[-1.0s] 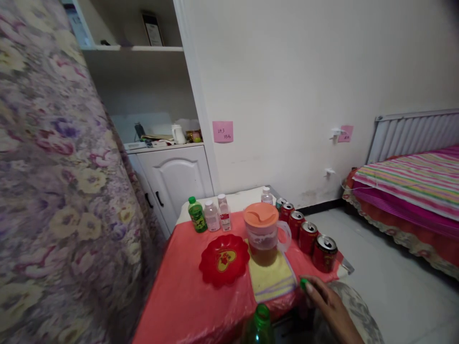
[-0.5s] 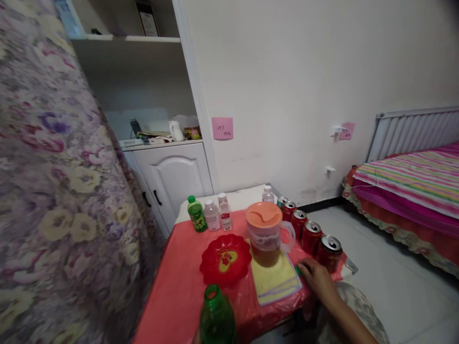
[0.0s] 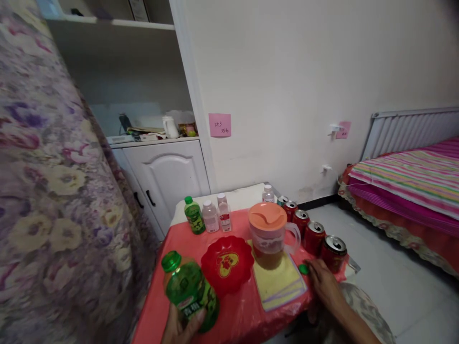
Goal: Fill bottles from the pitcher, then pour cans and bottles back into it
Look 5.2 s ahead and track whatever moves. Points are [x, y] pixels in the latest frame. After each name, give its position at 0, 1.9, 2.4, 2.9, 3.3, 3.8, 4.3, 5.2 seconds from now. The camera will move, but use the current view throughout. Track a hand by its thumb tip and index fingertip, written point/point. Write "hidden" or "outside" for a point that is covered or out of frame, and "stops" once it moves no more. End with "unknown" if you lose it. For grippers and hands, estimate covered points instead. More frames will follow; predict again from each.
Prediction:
green plastic bottle: [190, 294] hidden [218, 259] [214, 258] [217, 258] stops
clear pitcher with orange lid: [268, 236] hidden [250, 242] [246, 238] [244, 234] [245, 232] [243, 230] [246, 228]

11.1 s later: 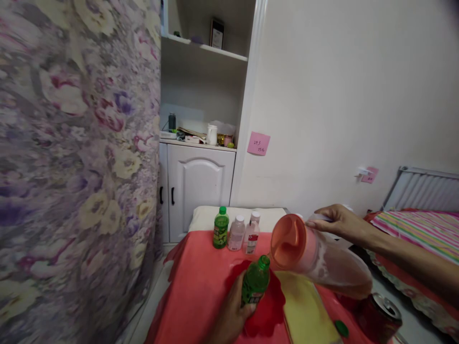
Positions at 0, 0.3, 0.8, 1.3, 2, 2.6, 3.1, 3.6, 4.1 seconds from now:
green plastic bottle: [255, 282] [255, 282] [256, 282] [256, 282] [255, 282] [253, 283] [248, 279] [247, 275] [246, 273]
clear pitcher with orange lid: [321, 257] [321, 257] [322, 258] [320, 258] [318, 259] [306, 269] [311, 271] [310, 261] [313, 264]
left hand: [250, 311]/[249, 270] [250, 310]/[248, 270] [250, 311]/[249, 270] [250, 312]/[250, 271] [250, 311]/[249, 270] [252, 306]/[247, 268] [252, 293]/[242, 267] [254, 288]/[242, 268] [252, 285]/[239, 266]

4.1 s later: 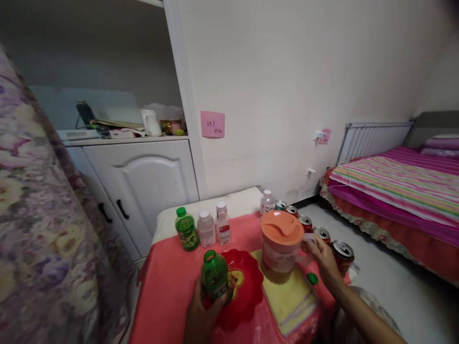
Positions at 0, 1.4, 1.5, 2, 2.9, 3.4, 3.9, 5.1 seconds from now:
green plastic bottle: [216, 277] [220, 283] [221, 283] [223, 285] stops
green bottle cap: [313, 279] [246, 259] [237, 253] [228, 255] [224, 256] stops
clear pitcher with orange lid: [280, 243] [269, 274] stops
left hand: [223, 289]/[209, 271] [225, 300]/[212, 274] [226, 301]/[214, 273] [228, 305]/[219, 272] [227, 307]/[219, 273] stops
right hand: [306, 241]/[301, 242] [244, 273]/[239, 256] [237, 267]/[231, 253] [228, 270]/[217, 257] [224, 264]/[220, 271] [223, 267]/[220, 269] [213, 279]/[222, 257] [223, 272]/[217, 255]

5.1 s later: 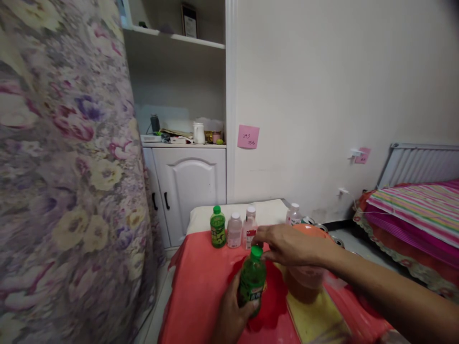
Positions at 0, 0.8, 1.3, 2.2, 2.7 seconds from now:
green plastic bottle: [252, 282] [252, 283] [253, 282] [254, 282] [259, 267]
green bottle cap: [257, 251] [259, 252] [260, 252] [261, 254] [268, 235]
right hand: [260, 263]/[253, 247] [256, 269]/[259, 251] [258, 266]/[255, 250] [263, 270]/[259, 256] [268, 248]/[263, 240]

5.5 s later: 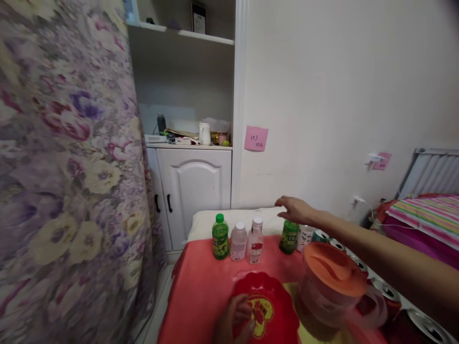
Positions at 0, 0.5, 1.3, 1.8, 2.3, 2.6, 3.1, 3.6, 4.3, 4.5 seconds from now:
clear bottle with red and white label: [255, 242] [255, 247] [256, 321] [256, 319] [255, 317] [256, 311] [259, 312] [260, 311] [256, 305] [257, 306]
white bottle cap: [257, 221] [258, 222] [286, 312] [293, 311] [290, 318] [289, 305] [293, 306] [299, 299] outside outside
left hand: [250, 321]/[248, 301] [244, 318]/[242, 297] [253, 335]/[243, 293] [248, 329]/[242, 300] [256, 337]/[244, 298] [253, 338]/[242, 294] outside/[246, 295] outside/[246, 295] [263, 326]/[247, 288] [263, 325]/[247, 287]
right hand: [280, 214]/[276, 207] [260, 234]/[254, 225] [285, 324]/[273, 306] [288, 310]/[290, 305] [291, 324]/[277, 298] [286, 318]/[280, 287] [289, 313]/[281, 285] [301, 309]/[287, 275] outside outside

